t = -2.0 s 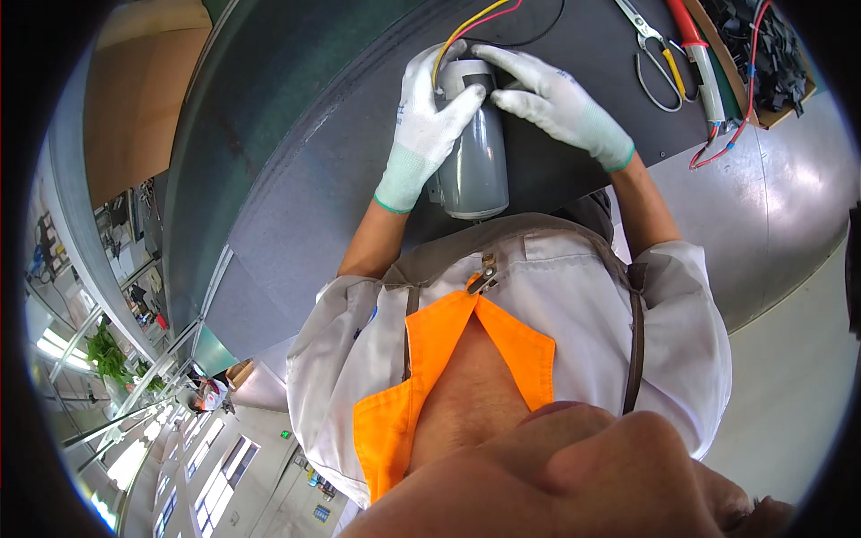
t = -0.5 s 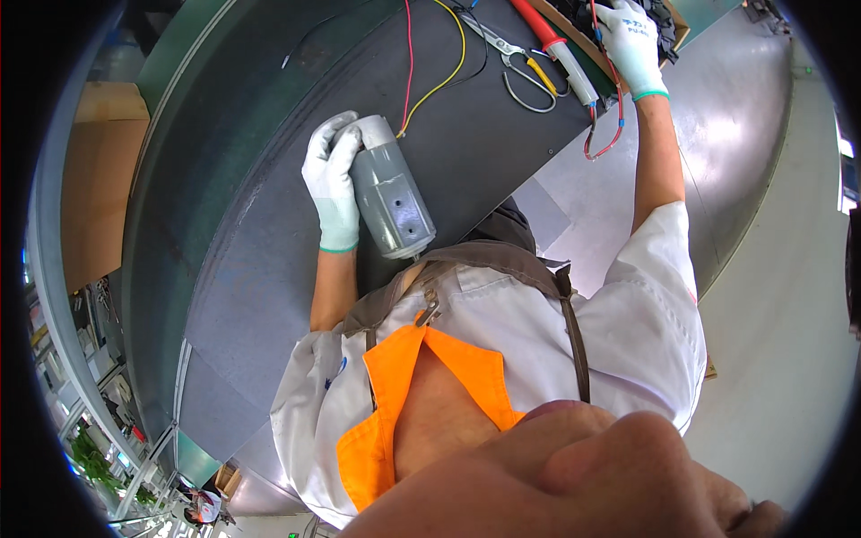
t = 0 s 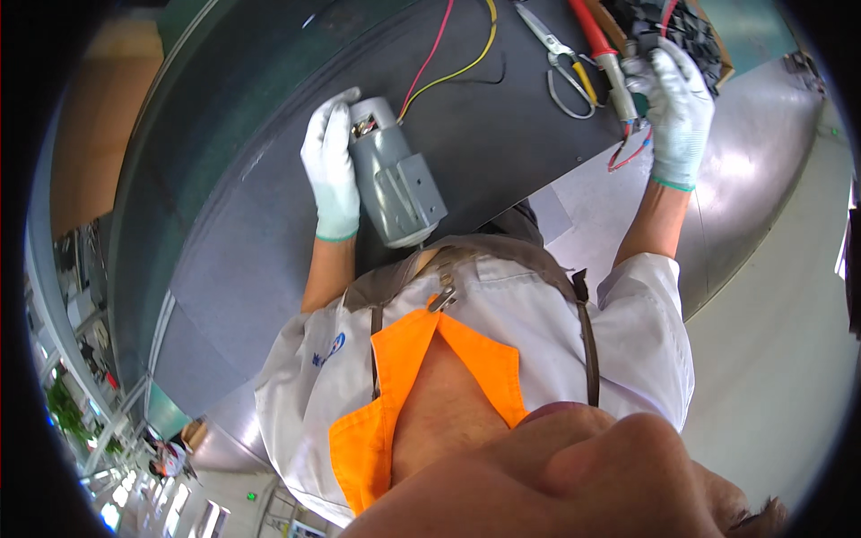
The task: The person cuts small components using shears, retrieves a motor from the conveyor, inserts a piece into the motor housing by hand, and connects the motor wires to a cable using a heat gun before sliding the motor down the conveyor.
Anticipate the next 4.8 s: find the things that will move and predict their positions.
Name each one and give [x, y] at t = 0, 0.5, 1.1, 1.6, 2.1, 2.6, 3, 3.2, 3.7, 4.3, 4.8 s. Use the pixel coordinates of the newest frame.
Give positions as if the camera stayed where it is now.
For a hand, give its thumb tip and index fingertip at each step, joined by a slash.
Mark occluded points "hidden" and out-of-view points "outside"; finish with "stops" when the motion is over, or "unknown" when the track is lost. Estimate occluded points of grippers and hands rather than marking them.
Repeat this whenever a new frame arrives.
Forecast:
gray electric motor with wires: [391, 175] [327, 205] [302, 202] [285, 186] [321, 179] [322, 175] [326, 166] [336, 182] [326, 183] [307, 205] [285, 30]
small black plastic cover: [646, 44] [390, 119] [376, 119] [383, 121] [379, 121] [381, 121] [371, 120] [372, 117] [357, 121] [337, 127] hidden
left hand: [341, 109]/[354, 94] [337, 116]/[355, 92] [352, 115]/[365, 96] [355, 118]/[373, 99] [358, 115]/[359, 96] [359, 114]/[362, 94] [374, 131]/[345, 97] [363, 125]/[343, 91] [407, 139]/[351, 83] [369, 179]/[322, 139] [363, 42]/[333, 6]
right hand: [659, 61]/[649, 42] [396, 105]/[374, 74] [375, 107]/[357, 75] [380, 114]/[380, 109] [390, 125]/[384, 85] [388, 119]/[384, 93] [376, 126]/[369, 92] [378, 112]/[372, 84] [365, 113]/[369, 82] [377, 95]/[376, 48] outside

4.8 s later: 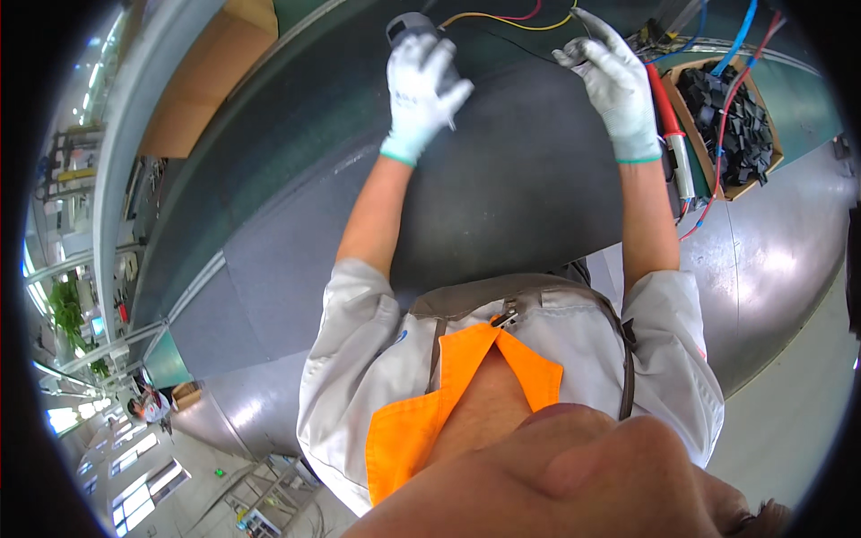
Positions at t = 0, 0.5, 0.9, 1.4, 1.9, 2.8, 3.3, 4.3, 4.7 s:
gray electric motor with wires: [425, 56] [283, 92] stops
blue cable with clip: [683, 44] [683, 44] [683, 44] [682, 28] [678, 23] [657, 138] [664, 141] [668, 162] [644, 154]
left hand: [467, 86]/[449, 46] [427, 130]/[434, 113] [416, 269]/[430, 262] [417, 322]/[423, 316] [401, 270]/[413, 262] [443, 147]/[461, 138] [443, 146]/[463, 141] [453, 162]/[464, 156] [436, 157]/[471, 154]
right hand: [588, 46]/[567, 19] [477, 202]/[458, 186] [648, 101]/[671, 77] [649, 53]/[641, 48] [657, 54]/[645, 43] [500, 184]/[480, 142] [502, 184]/[483, 140] [498, 190]/[480, 148] [498, 200]/[488, 140]

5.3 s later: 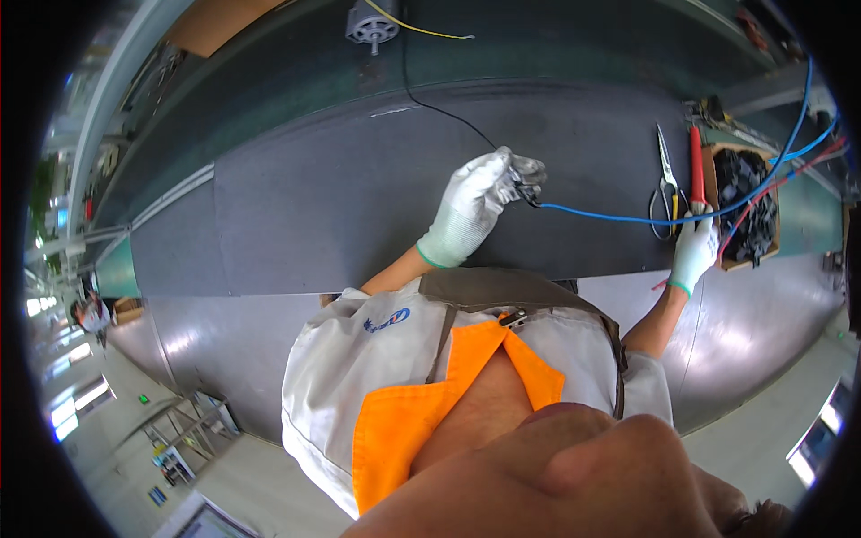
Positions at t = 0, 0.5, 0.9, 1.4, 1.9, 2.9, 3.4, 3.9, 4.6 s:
blue cable with clip: [713, 214] [726, 218] [734, 211] [713, 168] [688, 186] [746, 123] stops
red and white probe tool: [697, 191] [503, 92] [457, 72] [614, 115] [691, 181] stops
left hand: [492, 149]/[521, 159] [503, 163]/[528, 167] [505, 162]/[529, 165] [483, 152]/[512, 165] [499, 150]/[520, 165] [538, 111]/[530, 78] [585, 114]/[584, 82] [594, 119]/[589, 88] [572, 111]/[567, 76]
right hand: [693, 215]/[707, 206] [535, 109]/[528, 85] [463, 75]/[467, 71] [624, 137]/[624, 123] [570, 194]/[556, 158] [573, 106]/[559, 102] [588, 80]/[580, 66] [595, 85]/[586, 68] [573, 78]/[568, 62]

